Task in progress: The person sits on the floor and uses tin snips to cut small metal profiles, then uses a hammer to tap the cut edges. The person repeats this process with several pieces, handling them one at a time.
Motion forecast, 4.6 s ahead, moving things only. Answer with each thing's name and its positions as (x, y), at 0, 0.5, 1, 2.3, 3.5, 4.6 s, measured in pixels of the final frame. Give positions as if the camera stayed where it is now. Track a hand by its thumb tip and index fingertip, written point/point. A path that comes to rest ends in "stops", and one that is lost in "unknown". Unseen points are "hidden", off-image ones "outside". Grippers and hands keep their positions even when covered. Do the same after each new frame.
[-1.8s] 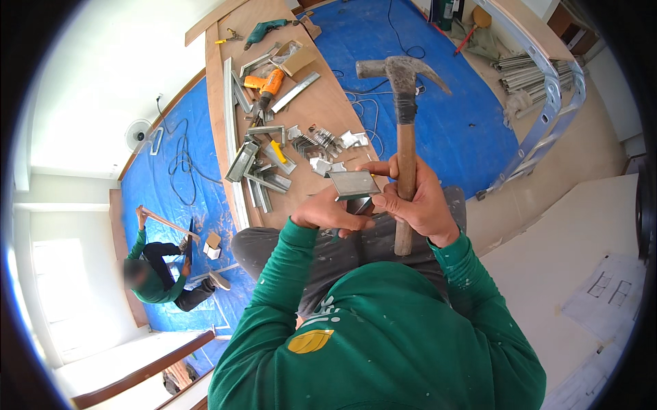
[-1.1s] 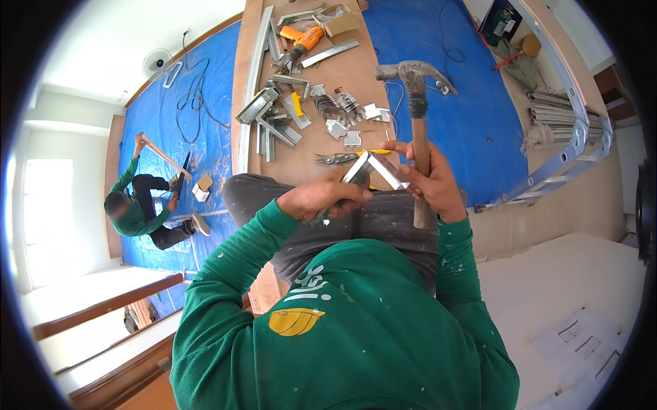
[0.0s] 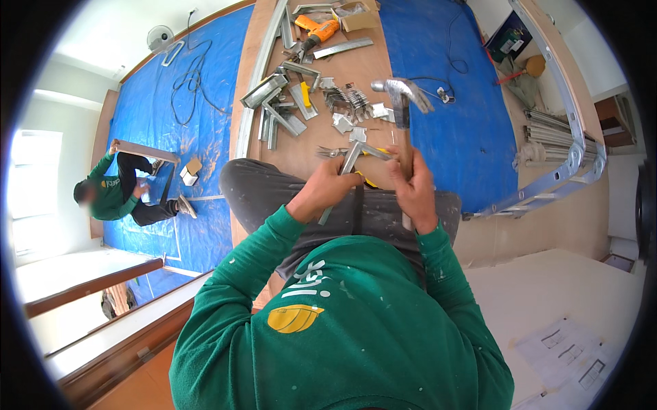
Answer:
claw hammer with wooden handle: (403, 141) (387, 162) (378, 155) (371, 160) (400, 150) (388, 168)
L-shaped bent metal profile: (357, 148) (337, 131) (329, 122) (319, 134) (312, 153) (310, 174)
left hand: (359, 180)/(356, 177) (349, 150)/(345, 152) (341, 145)/(337, 146) (328, 151)/(325, 151) (302, 190)/(293, 187) (296, 205)/(294, 197)
right hand: (389, 162)/(393, 155) (388, 176)/(391, 177) (385, 171)/(389, 176) (376, 176)/(380, 180) (396, 162)/(406, 161) (394, 174)/(406, 180)

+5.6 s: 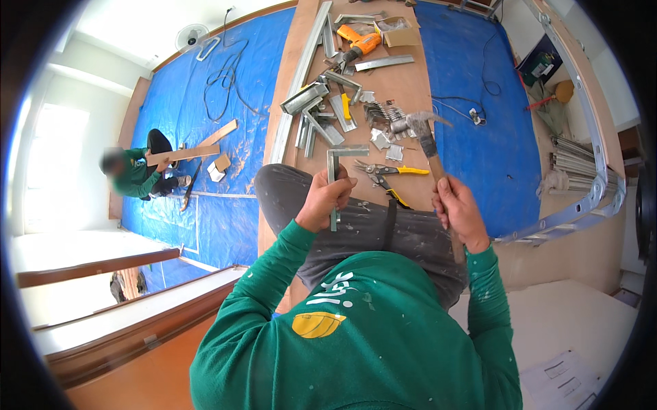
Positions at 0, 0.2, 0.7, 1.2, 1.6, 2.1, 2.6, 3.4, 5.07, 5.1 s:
claw hammer with wooden handle: (437, 170) (448, 143) (458, 143) (427, 192) (414, 191) (428, 149) (450, 147) (410, 186) (416, 202) (416, 201)
L-shaped bent metal profile: (334, 157) (340, 162) (348, 164) (333, 146) (317, 137) (342, 151) (314, 136) (259, 134) (235, 143) (239, 139)
left hand: (354, 180)/(341, 183) (357, 188)/(345, 188) (356, 195)/(346, 191) (352, 168)/(340, 174) (338, 155)/(330, 159) (344, 172)/(335, 175) (339, 158)/(326, 164) (282, 141)/(278, 147) (254, 134)/(249, 152) (260, 133)/(252, 151)
right hand: (441, 177)/(435, 192) (454, 151)/(449, 170) (460, 155)/(461, 178) (432, 196)/(432, 212) (418, 196)/(416, 211) (436, 153)/(448, 164) (452, 155)/(451, 173) (413, 194)/(415, 206) (419, 219)/(427, 219) (418, 218)/(426, 216)

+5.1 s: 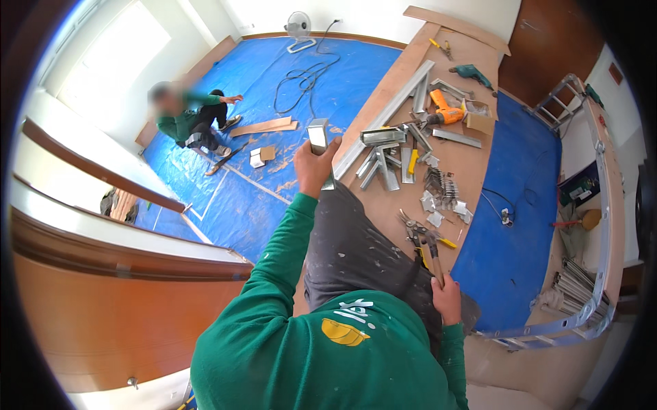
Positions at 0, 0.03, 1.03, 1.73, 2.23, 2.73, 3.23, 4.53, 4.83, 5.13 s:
claw hammer with wooden handle: (436, 264) (437, 263) (426, 255) hidden hidden hidden hidden hidden hidden (429, 258)
L-shaped bent metal profile: (318, 137) (324, 137) (427, 180) (439, 247) (442, 258) (441, 253) (440, 257) (438, 263) (434, 250) (444, 241)
left hand: (340, 140)/(325, 153) (346, 141)/(328, 153) (427, 206)/(415, 190) (424, 256)/(434, 238) (425, 265)/(434, 251) (425, 262)/(435, 248) (422, 257)/(424, 249) (419, 264)/(417, 257) (421, 253)/(417, 246) (428, 244)/(417, 238)
right hand: (432, 280)/(438, 283) (433, 278)/(439, 280) (424, 263)/(432, 255) (442, 259)/(462, 238) (437, 263)/(451, 250) (447, 260)/(456, 250) (448, 257)/(451, 251) (439, 265)/(448, 260) (437, 254)/(446, 247) (443, 248)/(456, 241)

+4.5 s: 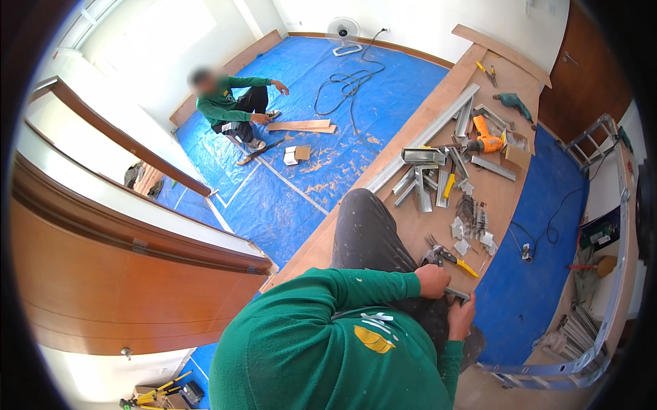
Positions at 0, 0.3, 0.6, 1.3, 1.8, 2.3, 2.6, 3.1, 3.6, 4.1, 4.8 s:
L-shaped bent metal profile: (457, 294) (454, 281) (464, 272) (435, 192) (432, 170) (444, 177) (444, 178) (447, 176) stops
straight short metal profile: (493, 168) (493, 168) (493, 168) (493, 168) (493, 168) (493, 168) (493, 168) (493, 168) (492, 174) (503, 169) (486, 286)
left hand: (439, 292)/(438, 285) (443, 282)/(440, 274) (452, 274)/(442, 267) (429, 207)/(421, 206) (423, 187)/(424, 176) (437, 197)/(441, 179) (442, 199)/(447, 180) (447, 196)/(449, 176) (458, 189)/(461, 173) (460, 186)/(462, 175) (466, 252)/(471, 249)
right hand: (457, 296)/(466, 292) (459, 286)/(468, 280) (466, 281)/(479, 276) (445, 306)/(454, 304) (446, 309)/(453, 306) (447, 311)/(454, 308) (473, 281)/(481, 275) (490, 186)/(497, 175) (496, 179)/(499, 167) (500, 187)/(507, 181) (484, 286)/(489, 278)

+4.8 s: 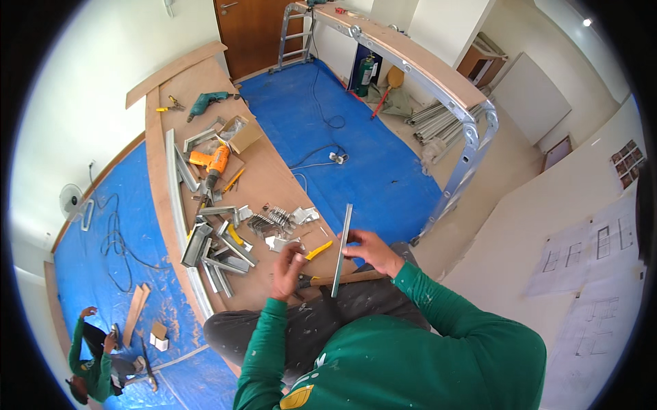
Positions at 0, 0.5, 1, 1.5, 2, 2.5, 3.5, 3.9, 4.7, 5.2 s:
claw hammer with wooden handle: (331, 281) (331, 281) (331, 281) (331, 281) (331, 281) (325, 280) (304, 241) stops
straight short metal profile: (342, 250) (332, 252) (336, 273) (332, 279) (254, 280) (247, 298) (245, 259) (246, 257) (239, 255) (242, 252)
yellow-handled tin snips: (310, 259) (310, 259) (310, 259) (310, 259) (310, 259) (310, 259) (310, 259) (297, 272) (303, 268) (291, 248)
left hand: (300, 257)/(299, 246) (327, 279)/(312, 260) (329, 299)/(313, 275) (325, 296)/(313, 279) (261, 301)/(251, 301) (255, 296)/(256, 290) (257, 269)/(247, 266) (259, 269)/(249, 269) (250, 268)/(244, 259) (252, 268)/(244, 260)
right hand: (341, 250)/(335, 239) (333, 270)/(324, 259) (353, 264)/(341, 245) (347, 269)/(336, 255) (322, 269)/(319, 256) (324, 285)/(326, 276) (302, 244)/(299, 235) (310, 274)/(303, 254) (319, 273)/(305, 253) (304, 256)/(291, 234)

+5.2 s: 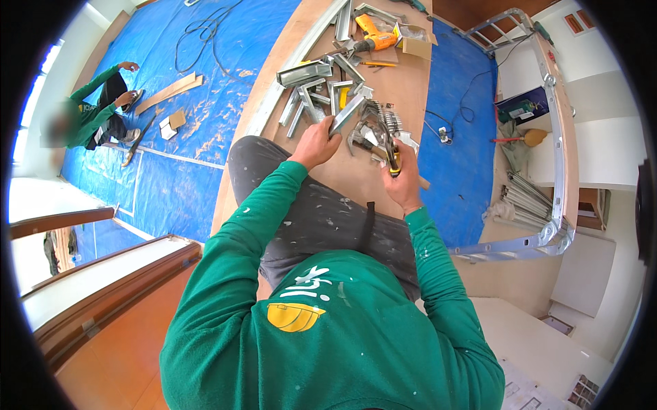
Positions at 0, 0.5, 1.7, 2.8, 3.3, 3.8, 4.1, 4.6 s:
straight short metal profile: (345, 114) (381, 155) (372, 181) (376, 197) (386, 199) (381, 199) (384, 196) (381, 194)
yellow-handled tin snips: (391, 152) (405, 207) (385, 217) (385, 237) (388, 234) (387, 234) (388, 233) (389, 229)
left hand: (338, 134)/(334, 122) (371, 169)/(361, 161) (362, 194)/(356, 185) (357, 206)/(358, 196) (363, 210)/(367, 197) (359, 207)/(360, 198) (362, 207)/(360, 200) (357, 203)/(358, 195)
right hand: (387, 168)/(399, 143) (396, 223)/(403, 204) (378, 234)/(384, 226) (379, 259)/(390, 238) (381, 250)/(389, 240) (379, 252)/(389, 244) stops

